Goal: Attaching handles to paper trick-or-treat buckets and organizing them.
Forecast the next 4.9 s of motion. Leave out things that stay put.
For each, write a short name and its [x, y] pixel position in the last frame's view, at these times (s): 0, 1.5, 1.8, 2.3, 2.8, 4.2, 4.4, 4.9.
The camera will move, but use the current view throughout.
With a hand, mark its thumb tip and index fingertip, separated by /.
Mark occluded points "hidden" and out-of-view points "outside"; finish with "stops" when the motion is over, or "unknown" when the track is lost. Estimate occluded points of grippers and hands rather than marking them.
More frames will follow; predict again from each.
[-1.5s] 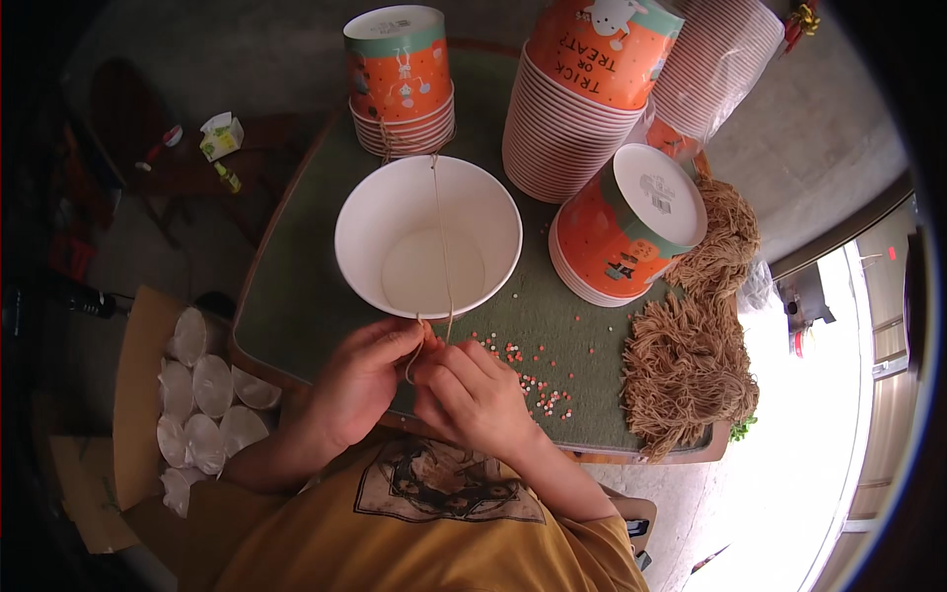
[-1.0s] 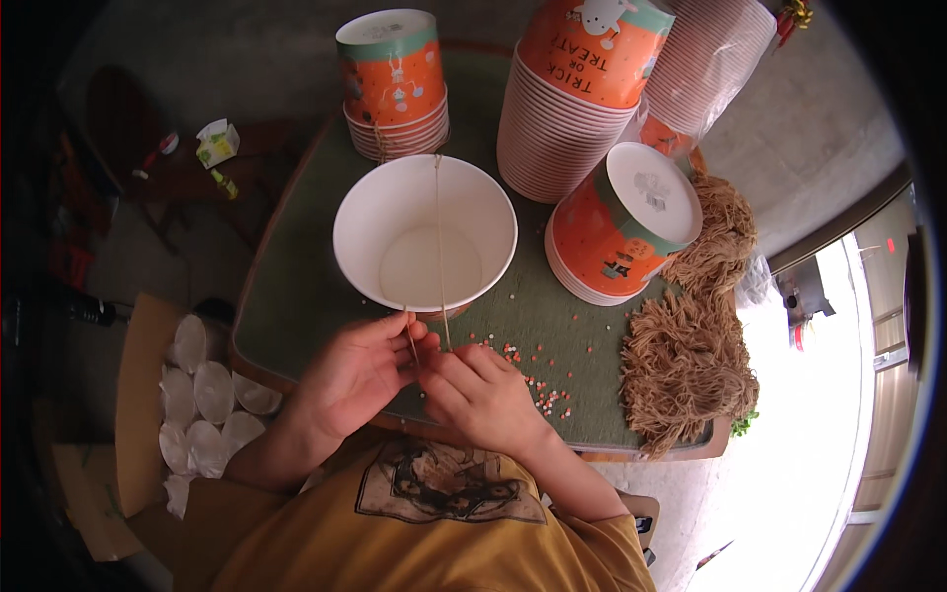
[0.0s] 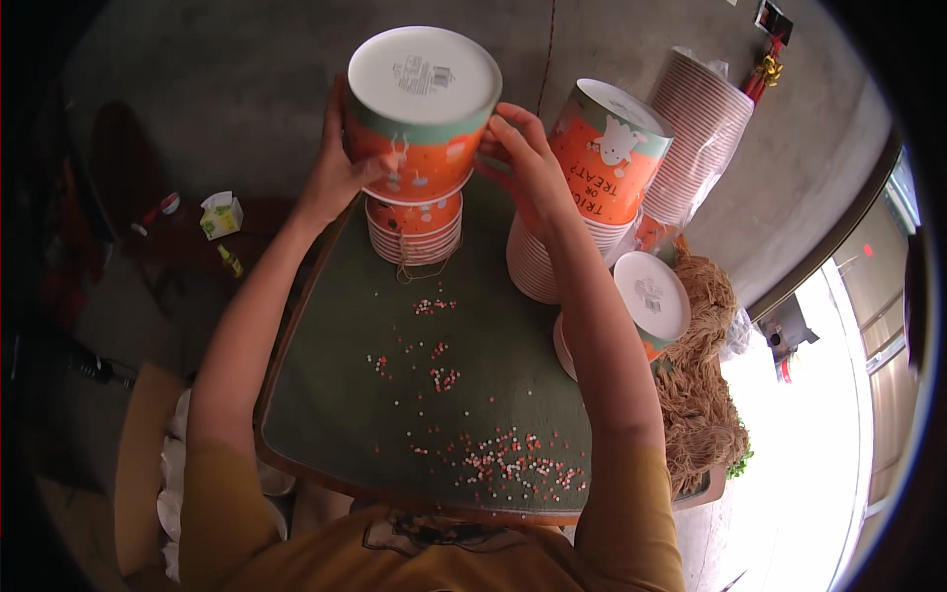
orange paper Halloween bucket: [420, 118] [411, 165] [403, 165] [415, 167] stops
orange paper Halloween bucket: [645, 308] [645, 308] [645, 308] [629, 316] [682, 285] [464, 330] stops
left hand: [398, 163]/[343, 81] [404, 185]/[356, 137] [388, 184]/[349, 145] [580, 369]/[561, 293] [582, 344]/[562, 288] [459, 391]/[474, 383] stops
right hand: [495, 118]/[498, 110] [449, 184]/[460, 188] [476, 277]/[484, 253] [651, 308]/[660, 295] [704, 302]/[713, 291] [662, 398]/[662, 392] [658, 403]/[657, 396] [643, 400]/[645, 395]

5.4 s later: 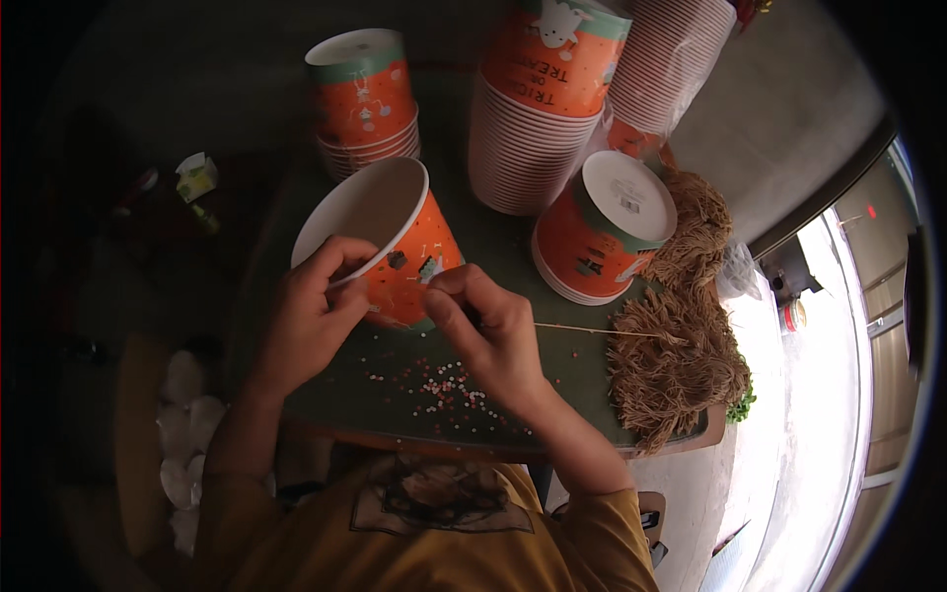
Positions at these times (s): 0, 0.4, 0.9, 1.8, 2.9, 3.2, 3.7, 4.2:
orange paper Halloween bucket: [382, 241] [373, 231] [376, 228] [382, 225] [378, 257] [388, 253] [391, 259] [395, 258]
piece of jute twine: [555, 327] [528, 326] [530, 332] [528, 326] [538, 328] [562, 329] [570, 328] [477, 260]
left hand: [361, 288]/[374, 259] [359, 282]/[388, 248] [394, 285]/[393, 274] [384, 274]/[385, 250] [425, 293]/[426, 290] [440, 277]/[439, 263] [464, 285]/[467, 272] [456, 262]/[466, 271]
right hand: [430, 304]/[435, 303] [419, 290]/[424, 296] [420, 290]/[429, 294] [421, 274]/[433, 268] [443, 315]/[455, 302] [458, 294]/[467, 277] [476, 263]/[465, 269] [489, 294]/[484, 275]

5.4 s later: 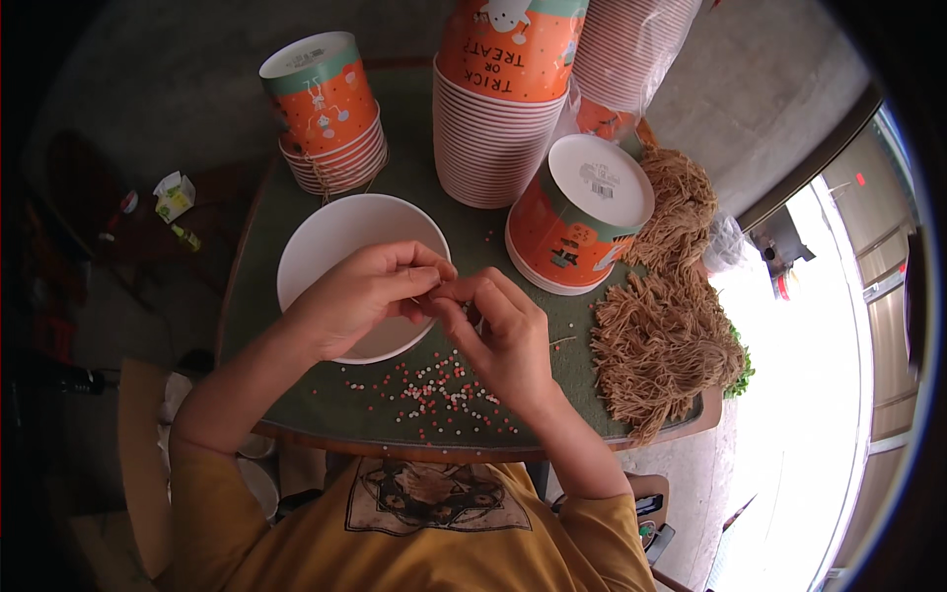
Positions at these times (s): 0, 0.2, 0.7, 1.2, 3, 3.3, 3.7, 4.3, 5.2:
piece of jute twine: [441, 289] [447, 283] [446, 288] [463, 284] [460, 337] [457, 342] [456, 341] [438, 298] [458, 329]
left hand: [434, 269]/[450, 276] [431, 279]/[446, 274] [437, 299]/[447, 268] [432, 281]/[443, 257] [420, 292]/[434, 276] [427, 286]/[439, 278] [430, 303]/[432, 292] [426, 297]/[421, 287] [431, 289]/[432, 255]
right hand: [447, 305]/[446, 301] [450, 312]/[451, 297] [449, 294]/[464, 287] [488, 262]/[470, 275] [452, 289]/[452, 294] [455, 283]/[448, 290] [445, 296]/[446, 297] [441, 310]/[451, 298] [459, 281]/[454, 285]

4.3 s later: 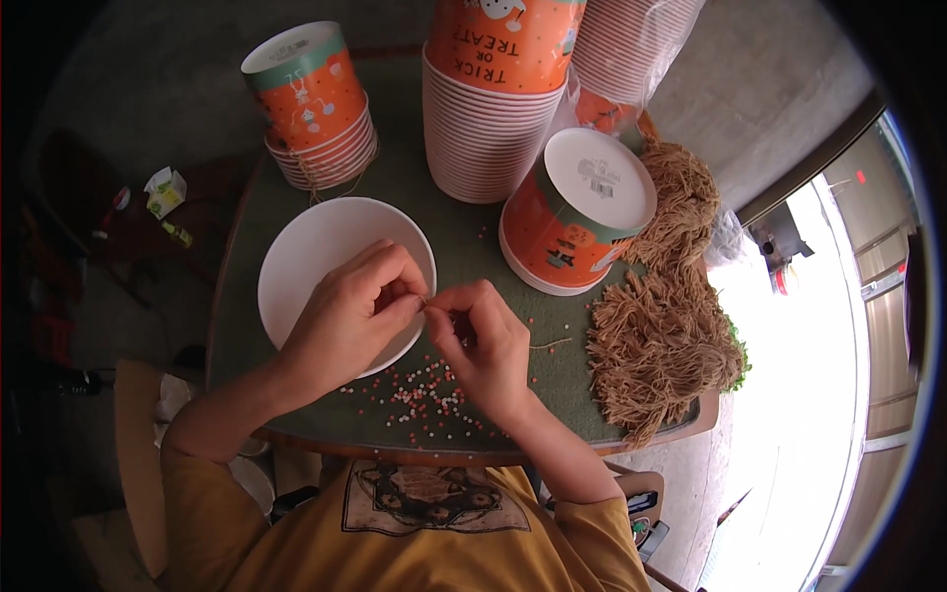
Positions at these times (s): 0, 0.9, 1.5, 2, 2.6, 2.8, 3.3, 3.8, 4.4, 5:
piece of jute twine: [426, 303] [447, 336] [435, 293] stops
left hand: [414, 302]/[408, 293] [419, 295]/[419, 259] [418, 292]/[428, 245] [416, 310]/[406, 289] [418, 299]/[413, 286] [419, 296]/[416, 287] [424, 298]/[425, 298] [424, 298]/[428, 301] [425, 294]/[420, 290] [414, 295]/[411, 285]
right hand: [430, 316]/[440, 304] [448, 286]/[443, 289] [442, 298]/[444, 290] [443, 297]/[443, 295] [440, 298]/[438, 295] [441, 299]/[437, 296] [444, 290]/[441, 288] [445, 307]/[439, 298] [447, 297]/[439, 295] [449, 297]/[444, 300]

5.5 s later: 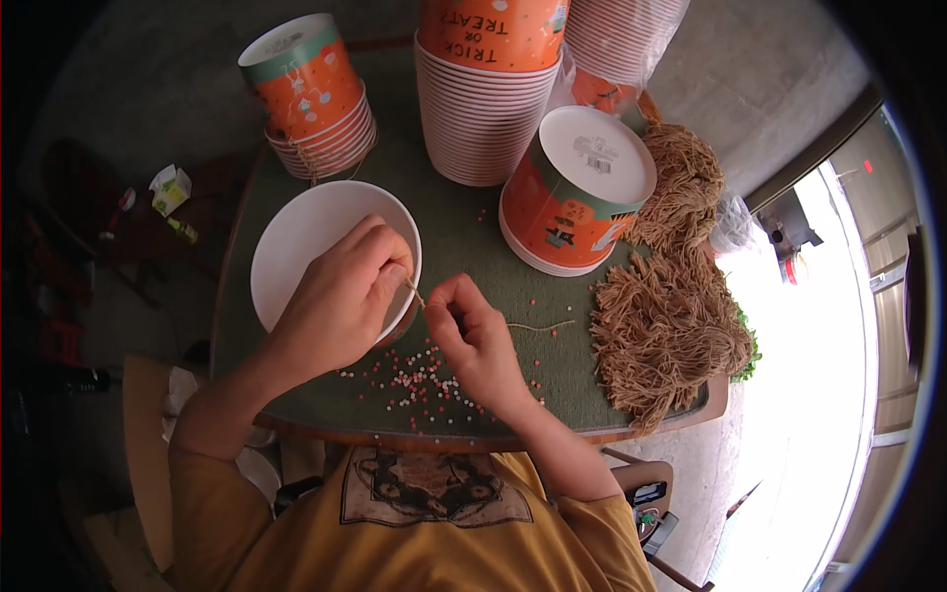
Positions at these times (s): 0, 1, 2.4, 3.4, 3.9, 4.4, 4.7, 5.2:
orange paper Halloween bucket: [336, 263] [306, 260] [308, 243] [318, 274] [318, 274] [308, 265] [296, 258] [288, 255]
piece of jute twine: [420, 300] [357, 383] [397, 326] [400, 276] [403, 284] [386, 256] [331, 222] [334, 195]
left hand: [398, 269]/[395, 267] [342, 352]/[353, 346] [405, 321]/[369, 259] [414, 391]/[411, 399] [389, 387]/[380, 384] [334, 300]/[333, 289] [309, 288]/[314, 283] [308, 288]/[308, 283]
right hand: [427, 310]/[433, 315] [366, 413]/[361, 410] [483, 369]/[475, 355] [477, 282]/[454, 281] [417, 386]/[408, 374] [413, 349]/[410, 341] [360, 327]/[350, 318] [353, 308]/[357, 301]

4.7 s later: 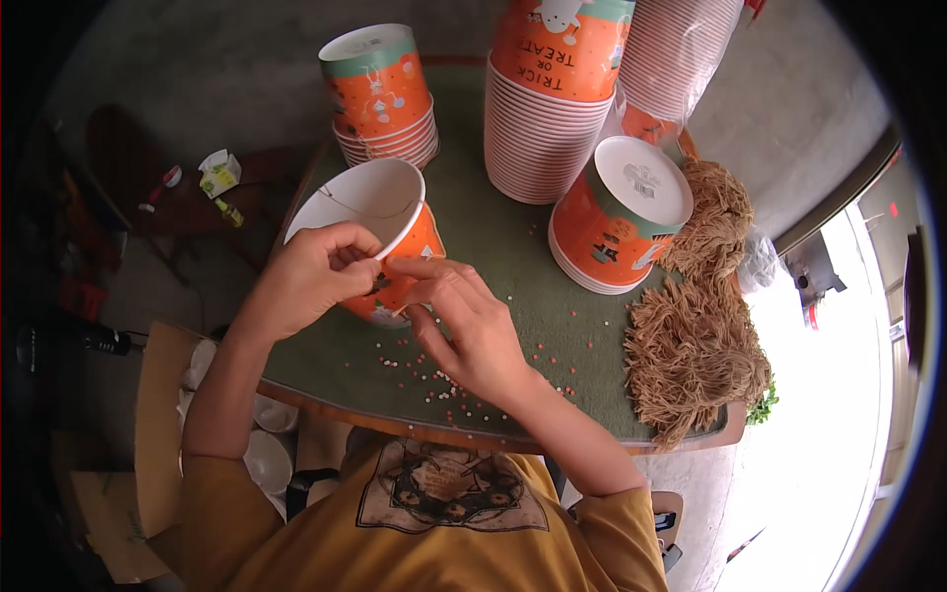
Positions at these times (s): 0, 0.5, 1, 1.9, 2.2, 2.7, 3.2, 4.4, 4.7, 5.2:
piece of jute twine: [407, 209] [411, 186] [419, 193] [442, 203] [451, 215] [451, 217] [446, 256] [447, 270] [453, 262] [440, 270]
left hand: [374, 268]/[378, 264] [374, 267]/[373, 263] [388, 292]/[392, 271] [416, 275]/[410, 277] [418, 249]/[414, 252] [437, 272]/[444, 266] [440, 257]/[447, 257] [443, 255]/[455, 268] [438, 266]/[449, 261] [434, 272]/[439, 254]
right hand: [419, 309]/[413, 297] [415, 291]/[419, 285] [413, 295]/[413, 305] [438, 297]/[440, 298] [440, 278]/[448, 271] [456, 270]/[459, 262] [464, 274]/[464, 258] [455, 285]/[456, 278] [463, 284]/[461, 273] [446, 283]/[460, 275]

